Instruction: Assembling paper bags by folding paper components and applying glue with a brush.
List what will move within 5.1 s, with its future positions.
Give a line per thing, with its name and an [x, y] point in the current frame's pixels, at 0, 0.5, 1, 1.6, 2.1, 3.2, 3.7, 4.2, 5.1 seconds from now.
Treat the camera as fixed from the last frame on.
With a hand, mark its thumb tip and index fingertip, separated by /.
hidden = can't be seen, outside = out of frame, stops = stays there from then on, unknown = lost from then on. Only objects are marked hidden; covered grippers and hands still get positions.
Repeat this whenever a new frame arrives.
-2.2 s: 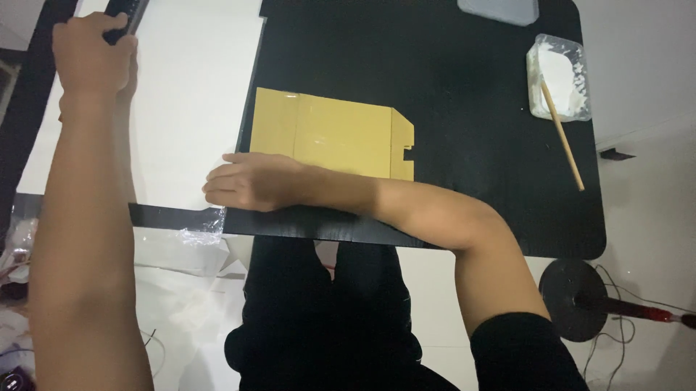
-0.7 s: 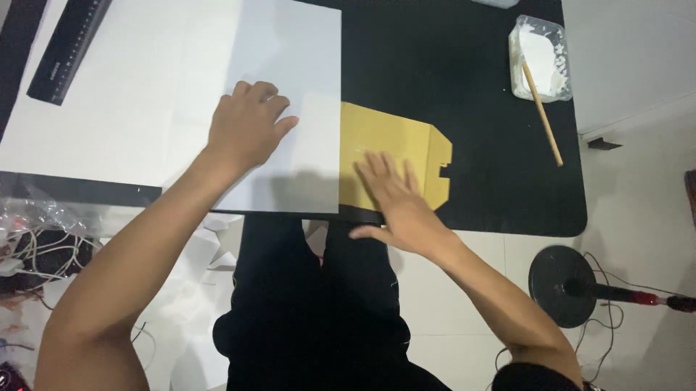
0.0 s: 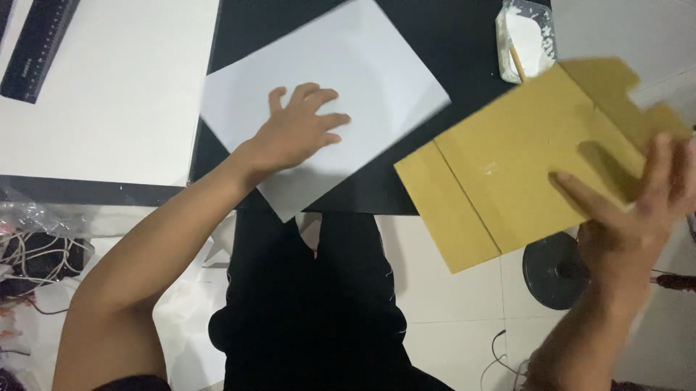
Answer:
yellow cardboard template: [533, 163] [415, 120] [385, 85] [381, 82] [353, 109] [343, 99] [343, 87] [341, 86] [342, 81]
white paper sheet: [324, 106] [304, 139] [328, 157] [328, 157] [323, 118] [322, 108] stops
left hand: [334, 137]/[344, 121] [321, 108]/[330, 92] [260, 78]/[289, 44] [293, 106]/[290, 91] [293, 101]/[292, 78] [286, 102]/[285, 90] [285, 103]/[283, 86] [286, 101]/[285, 83] [283, 102]/[285, 75]
right hand: [581, 175]/[559, 169] [436, 97]/[441, 88] [439, 68]/[441, 54] [382, 135]/[374, 126] [395, 81]/[397, 59] [393, 108]/[393, 93] [396, 105]/[392, 88] [395, 106]/[392, 90] [400, 112]/[393, 89]

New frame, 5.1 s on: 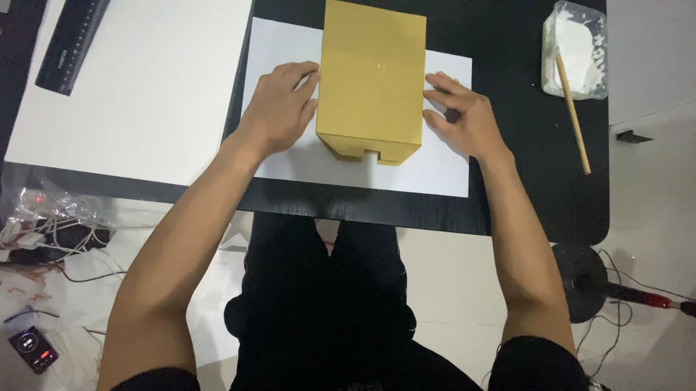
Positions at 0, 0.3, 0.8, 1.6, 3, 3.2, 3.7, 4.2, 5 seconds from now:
left hand: [313, 101]/[317, 74] [311, 104]/[316, 86] [313, 104]/[319, 84] [314, 102]/[318, 79] [311, 102]/[315, 76] [312, 102]/[315, 75] [311, 101]/[314, 74] [312, 104]/[315, 76] [287, 83]/[272, 45]

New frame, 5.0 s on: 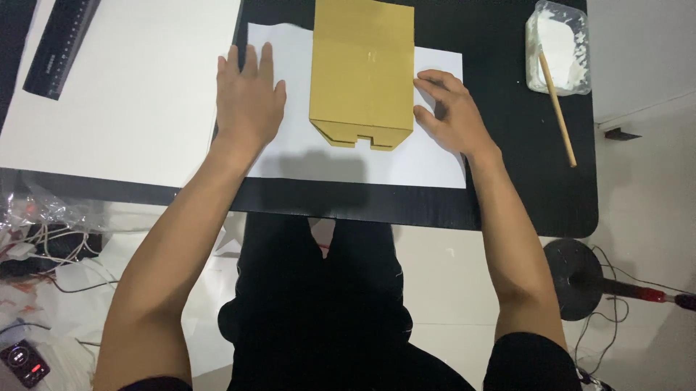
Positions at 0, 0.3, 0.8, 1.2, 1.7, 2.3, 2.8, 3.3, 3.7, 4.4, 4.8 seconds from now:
yellow cardboard template: [362, 74] [362, 69] [362, 72] [389, 66] [393, 77] stops
white paper sheet: [351, 112] [350, 108] [369, 116] [376, 115] [375, 110] [374, 116] [379, 111] [380, 111] [377, 110] [366, 104] [366, 104]
left hand: [279, 83]/[263, 46] [270, 90]/[267, 47] [318, 62]/[308, 57] [388, 97]/[366, 87] [349, 93]/[357, 82] [345, 103]/[353, 91] [347, 104]/[356, 91] [348, 102]/[357, 90] stops
right hand: [421, 113]/[415, 84] [420, 112]/[415, 81] [418, 112]/[415, 82] [417, 111]/[414, 79] [421, 109]/[415, 77] [399, 104]/[397, 70] [437, 97]/[468, 63] [453, 115]/[489, 55] [443, 96]/[451, 100] [395, 93]/[387, 73] [388, 99]/[374, 66]

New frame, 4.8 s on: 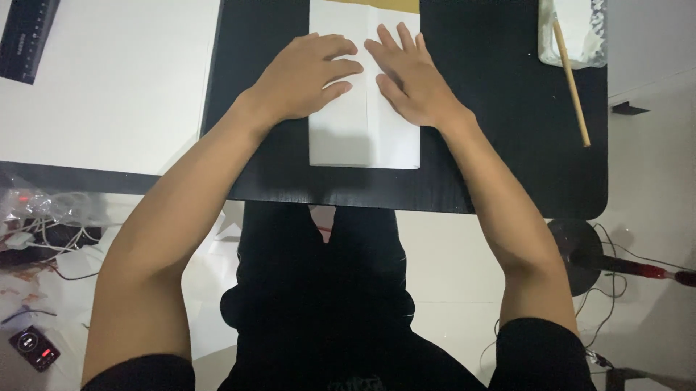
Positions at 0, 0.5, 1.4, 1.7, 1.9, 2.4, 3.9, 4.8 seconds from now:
yellow cardboard template: [386, 4] [386, 4] [386, 4] [374, 11] [367, 14] [358, 17] [319, 14] [326, 60]
white paper sheet: [364, 87] [365, 85] [365, 89] [365, 91] [364, 89] [364, 94] [349, 101] [376, 121]
left hand: [345, 83]/[357, 68] [345, 83]/[354, 56] [318, 144]/[331, 102] [309, 199]/[311, 169] [327, 140]/[326, 136] [337, 71]/[348, 61] [318, 88]/[350, 63] [379, 73]/[386, 60]
right hand: [387, 81]/[372, 46] [392, 65]/[395, 21] [380, 74]/[370, 41] [379, 75]/[366, 43] [379, 74]/[366, 41] [379, 75]/[383, 29] [401, 184]/[411, 154] [553, 103]/[603, 90]

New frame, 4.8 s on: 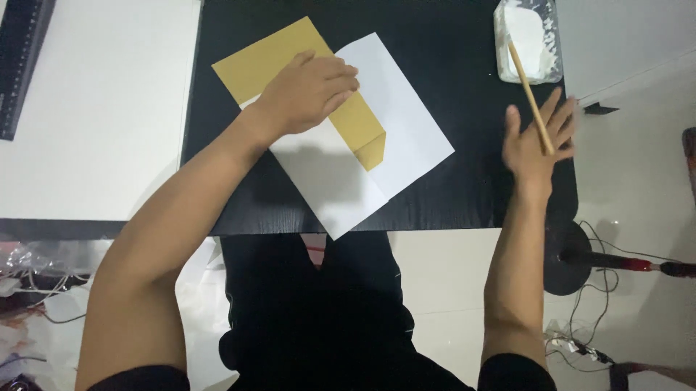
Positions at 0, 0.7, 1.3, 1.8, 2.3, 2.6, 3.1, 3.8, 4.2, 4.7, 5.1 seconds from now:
yellow cardboard template: [294, 87] [286, 97] stops
wooden glue brush: [529, 92] [596, 19] [503, 60] [424, 63] [431, 86] [450, 101] [477, 124] [519, 156] [540, 161] [627, 74] [573, 77]
left hand: [346, 95]/[351, 83] [347, 107]/[344, 86] [353, 115]/[350, 82] stops
right hand: [512, 109]/[555, 93] [597, 10]/[578, 29] [517, 39]/[504, 36] [440, 49]/[429, 48] [444, 75]/[435, 69] [463, 95]/[448, 88] [489, 119]/[479, 111] [523, 153]/[516, 149] [552, 156]/[548, 146] [620, 48]/[620, 54] [599, 43]/[603, 46]

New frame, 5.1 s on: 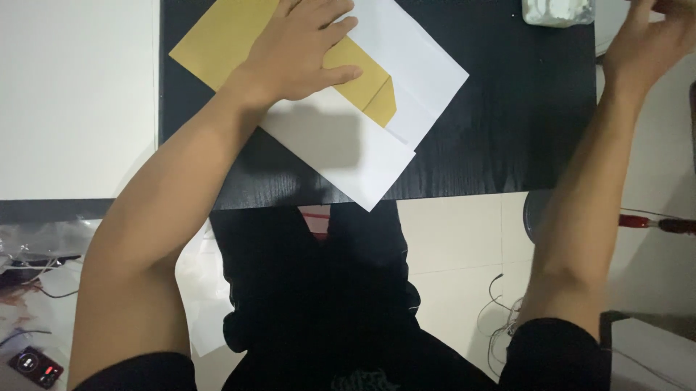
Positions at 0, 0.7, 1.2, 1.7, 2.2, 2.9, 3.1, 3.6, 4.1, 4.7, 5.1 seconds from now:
wooden glue brush: [628, 12] [490, 10] [482, 23] [493, 50] [511, 74] [540, 110] [543, 117] [615, 85] [522, 14] outside outside
left hand: [356, 69]/[351, 18] [354, 77]/[349, 25] [354, 76]/[349, 23] [357, 72]/[349, 20] [356, 69]/[350, 19] [354, 69]/[344, 23] [352, 68]/[343, 27] [354, 74]/[351, 23] [353, 79]/[352, 30] [354, 72]/[350, 47] [348, 62]/[348, 42]
right hand: outside outside [462, 11]/[451, 12] [484, 46]/[478, 38] [515, 74]/[510, 61] [540, 107]/[537, 94] [544, 123]/[542, 113] [618, 89]/[626, 82] [500, 6]/outside outside outside

